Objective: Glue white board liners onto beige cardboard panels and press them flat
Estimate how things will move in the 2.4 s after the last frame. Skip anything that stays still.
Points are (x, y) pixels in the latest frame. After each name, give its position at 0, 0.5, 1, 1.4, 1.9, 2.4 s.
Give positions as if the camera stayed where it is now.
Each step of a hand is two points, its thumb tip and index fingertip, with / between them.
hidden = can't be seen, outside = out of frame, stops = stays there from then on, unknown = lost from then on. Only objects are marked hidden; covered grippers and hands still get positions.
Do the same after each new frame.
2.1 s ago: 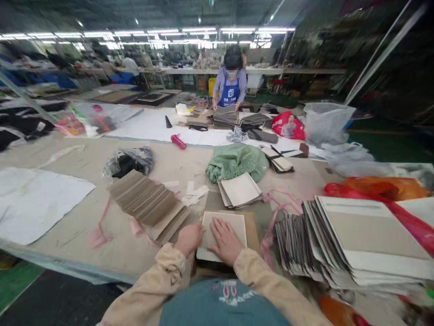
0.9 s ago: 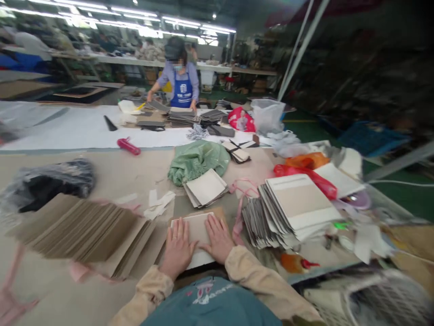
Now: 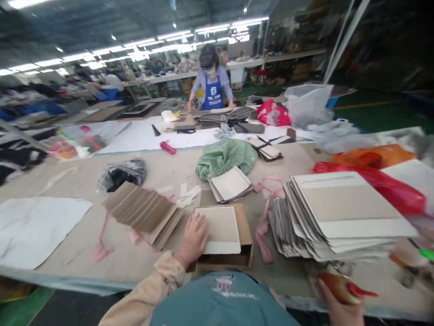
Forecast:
amber glue bottle with red nozzle: hidden hidden hidden (210, 224) (205, 222) (234, 223)
left hand: (206, 234)/(208, 223) (213, 260)/(212, 236) (202, 255)/(208, 237) stops

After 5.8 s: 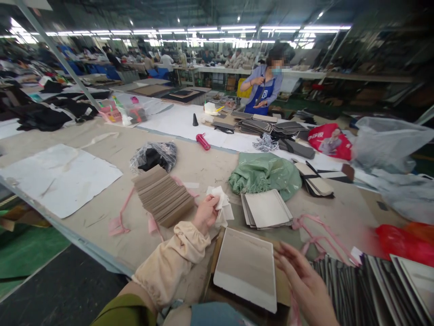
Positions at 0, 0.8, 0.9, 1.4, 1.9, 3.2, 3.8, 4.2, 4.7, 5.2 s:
white paper strip: hidden (254, 222) (255, 226) (256, 240) (253, 286) (248, 240) stops
left hand: (222, 195)/(220, 195) (221, 189)/(216, 185) (227, 195)/(221, 184) (250, 244)/(249, 249) (250, 298)/(249, 300) (232, 234)/(228, 236) (230, 248)/(234, 236) (241, 272)/(238, 244) (240, 272)/(238, 244) (238, 270)/(238, 244)
right hand: (283, 261)/(281, 246) (255, 218)/(255, 221) (260, 221)/(259, 224) (277, 245)/(275, 234) (253, 295)/(248, 269) (267, 246)/(268, 237) (264, 256)/(269, 241) (247, 265)/(251, 246) stops

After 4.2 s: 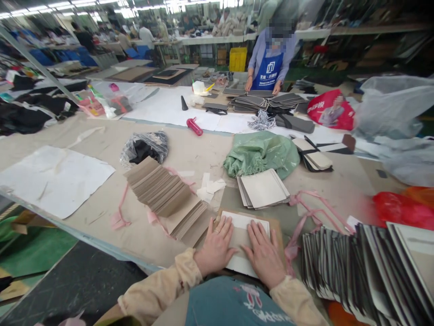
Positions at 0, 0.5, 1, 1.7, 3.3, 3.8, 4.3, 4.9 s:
white-bordered beige panel: (242, 243) (242, 243) (242, 243) (242, 243) (242, 243) (242, 237) (242, 231) (261, 253)
white paper strip: (245, 221) (245, 221) (245, 221) (245, 221) (245, 221) (245, 221) (244, 220) (264, 229)
left hand: (239, 251)/(235, 226) (238, 251)/(235, 226) (236, 250)/(235, 226) (236, 249)/(235, 226) (236, 236)/(234, 214) (243, 172)/(243, 160) (239, 214)/(236, 211) (238, 232)/(237, 227)
right hand: (244, 245)/(248, 226) (245, 244)/(248, 225) (246, 244)/(250, 226) (242, 244)/(245, 224) (254, 245)/(259, 226) unknown

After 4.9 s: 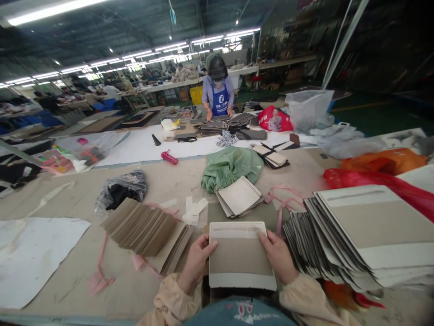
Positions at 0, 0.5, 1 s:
white-bordered beige panel: (241, 254) (244, 259) (251, 264)
white paper strip: (237, 231) (240, 235) (244, 237)
left hand: (216, 242)/(216, 238) (219, 230)/(221, 231) (224, 233)/(225, 228)
right hand: (259, 233)/(253, 230) (265, 240)/(258, 239) (274, 239)/(270, 243)

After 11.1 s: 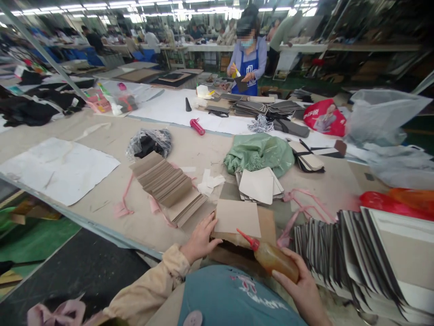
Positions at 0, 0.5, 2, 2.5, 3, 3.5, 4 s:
amber glue bottle with red nozzle: (275, 259) (253, 246) (247, 213) (274, 221) (285, 232) (294, 256) (256, 241)
left hand: (220, 240)/(219, 220) (215, 232)/(218, 220) (213, 231)/(215, 212) stops
right hand: (277, 270)/(283, 253) (257, 255)/(259, 239) (250, 218)/(252, 208) (274, 225)/(280, 217) (284, 235)/(291, 228) (294, 261)/(300, 252) (258, 249)/(263, 236)

